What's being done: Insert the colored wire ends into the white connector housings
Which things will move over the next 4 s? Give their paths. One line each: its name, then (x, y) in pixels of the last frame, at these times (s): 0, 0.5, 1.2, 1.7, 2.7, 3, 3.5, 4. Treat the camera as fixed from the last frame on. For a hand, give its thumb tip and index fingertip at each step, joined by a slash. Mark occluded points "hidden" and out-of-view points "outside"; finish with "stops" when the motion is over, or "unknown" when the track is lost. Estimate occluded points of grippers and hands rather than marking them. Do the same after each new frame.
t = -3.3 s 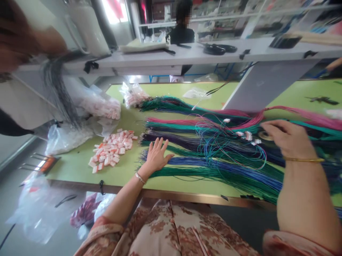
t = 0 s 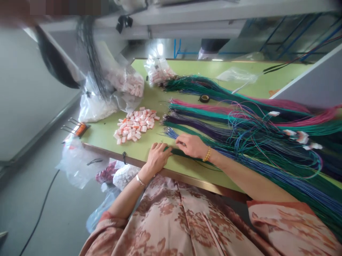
white and orange connector housing: hidden (132, 132) (146, 135) (163, 139) (166, 141) (167, 143) (165, 138) (168, 138)
green wire: hidden hidden (163, 143) (168, 142) (170, 145) (171, 146) (173, 146) (175, 145)
left hand: (171, 153)/(172, 149) (137, 138)/(139, 134) (148, 134)/(146, 131) (163, 139)/(163, 136) (169, 141)/(166, 140) (170, 142)/(167, 142) (167, 138)/(165, 137) (169, 138)/(167, 137)
right hand: (178, 145)/(177, 144) (174, 149)/(174, 150) (165, 145)/(166, 144) (169, 146)/(171, 146) (172, 148)/(173, 150) (172, 146)/(172, 149) (176, 132)/(177, 134) (176, 131)/(177, 132)

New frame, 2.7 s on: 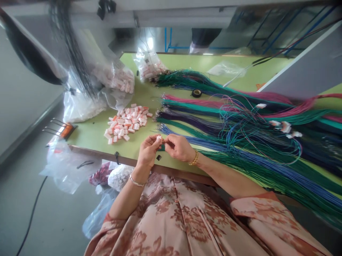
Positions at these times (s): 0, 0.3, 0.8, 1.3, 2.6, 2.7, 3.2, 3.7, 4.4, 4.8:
white and orange connector housing: (159, 139) (160, 140) (159, 135) (161, 135) (167, 133) (167, 134) (166, 134) (166, 137) (164, 135) (164, 133)
blue wire: hidden hidden (167, 126) (167, 126) (172, 136) (172, 137) (170, 135) (170, 138) stops
dark purple wire: hidden hidden hidden hidden hidden hidden hidden hidden (168, 115) (166, 125)
left hand: (162, 138)/(159, 138) (164, 139)/(160, 139) (161, 135)/(158, 134) (162, 135)/(161, 134) (168, 134)/(167, 132) (169, 134)/(167, 132) (169, 134)/(166, 133) (169, 136)/(165, 136) (166, 134)/(164, 134) (166, 133)/(164, 132)
right hand: (166, 145)/(167, 147) (166, 143)/(166, 146) (169, 129)/(170, 131) (169, 128)/(170, 129) (173, 137)/(175, 140) (173, 137)/(175, 140) (171, 137)/(174, 141) (170, 137)/(171, 140) (170, 119)/(168, 119) (168, 126)/(169, 128)

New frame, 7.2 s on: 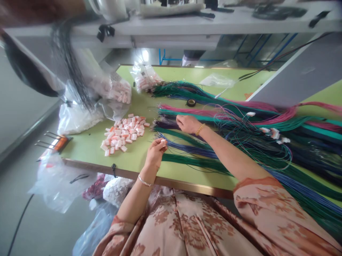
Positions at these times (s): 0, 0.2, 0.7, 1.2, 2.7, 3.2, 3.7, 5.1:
white and orange connector housing: (164, 142) (164, 142) (164, 142) (164, 141) (169, 138) stops
teal wire: hidden hidden (170, 115) (161, 130) (173, 139) (172, 139) (172, 140) hidden
left hand: (166, 141)/(163, 141) (166, 141)/(163, 141) (166, 141)/(164, 141) (166, 141)/(164, 140) (170, 138)/(167, 138) stops
right hand: (179, 124)/(178, 124) (176, 127)/(174, 127) (173, 118)/(174, 119) (162, 131)/(163, 132) (173, 141)/(175, 144) (173, 143)/(174, 146) (173, 142)/(174, 145) (174, 124)/(174, 125)

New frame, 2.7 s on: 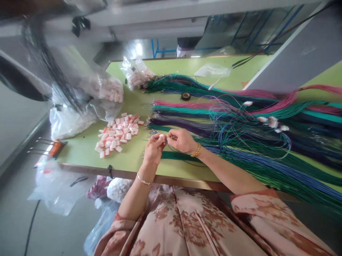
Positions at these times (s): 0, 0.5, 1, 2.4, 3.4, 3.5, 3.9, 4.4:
dark purple wire: hidden hidden hidden (166, 118) (162, 128) (164, 131) (168, 134) (168, 134)
right hand: (167, 139)/(169, 142) (166, 141)/(168, 143) (167, 140)/(168, 143) (168, 121)/(168, 121) (163, 128)/(164, 129) (166, 132)/(167, 133) (170, 138)/(171, 137) (170, 138)/(172, 138)

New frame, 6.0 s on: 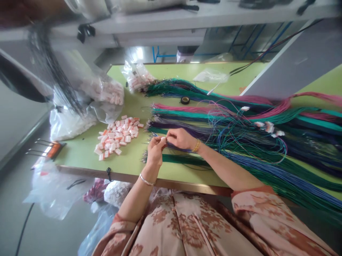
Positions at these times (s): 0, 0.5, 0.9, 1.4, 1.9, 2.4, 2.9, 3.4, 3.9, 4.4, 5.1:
white and orange connector housing: (163, 139) (164, 135) (163, 135) (163, 137) (163, 136) (161, 134) (165, 134) (165, 134) (165, 136) (164, 134) (166, 131)
teal wire: hidden hidden hidden (161, 110) (152, 112) (162, 129) (170, 134) (169, 135) (169, 136) (168, 134) (174, 131)
left hand: (166, 137)/(162, 139) (167, 134)/(164, 135) (166, 134)/(163, 135) (166, 135)/(163, 136) (166, 135)/(164, 136) (164, 134)/(162, 134) (167, 135)/(164, 134) (167, 135)/(164, 134) (168, 135)/(165, 136) (167, 133)/(163, 133) (168, 130)/(166, 130)
right hand: (167, 136)/(168, 138) (170, 118)/(171, 119) (175, 115)/(174, 114) (162, 116)/(162, 115) (154, 114)/(153, 113) (163, 130)/(164, 131) (172, 137)/(172, 137) (171, 137)/(171, 140) (170, 137)/(170, 140) (171, 130)/(170, 132) (173, 110)/(173, 110)

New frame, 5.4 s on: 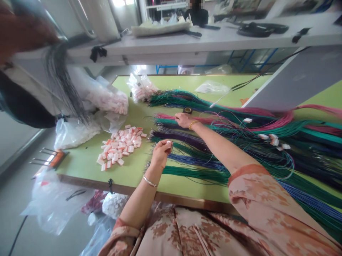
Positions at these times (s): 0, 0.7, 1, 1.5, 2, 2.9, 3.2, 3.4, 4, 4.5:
teal wire: (177, 144) hidden hidden hidden hidden hidden hidden hidden (181, 137) (181, 136)
pink wire: (175, 117) (176, 115) (176, 115) (165, 126) (173, 139) (173, 139) (174, 139) (173, 141) hidden hidden
right hand: (177, 120)/(176, 121) (179, 118)/(177, 119) (177, 116)/(179, 117) (166, 128)/(167, 128) (175, 142)/(176, 141) (175, 144)/(175, 144) (174, 143)/(174, 144) (174, 144)/(175, 145) (176, 118)/(175, 118) (175, 116)/(173, 116)

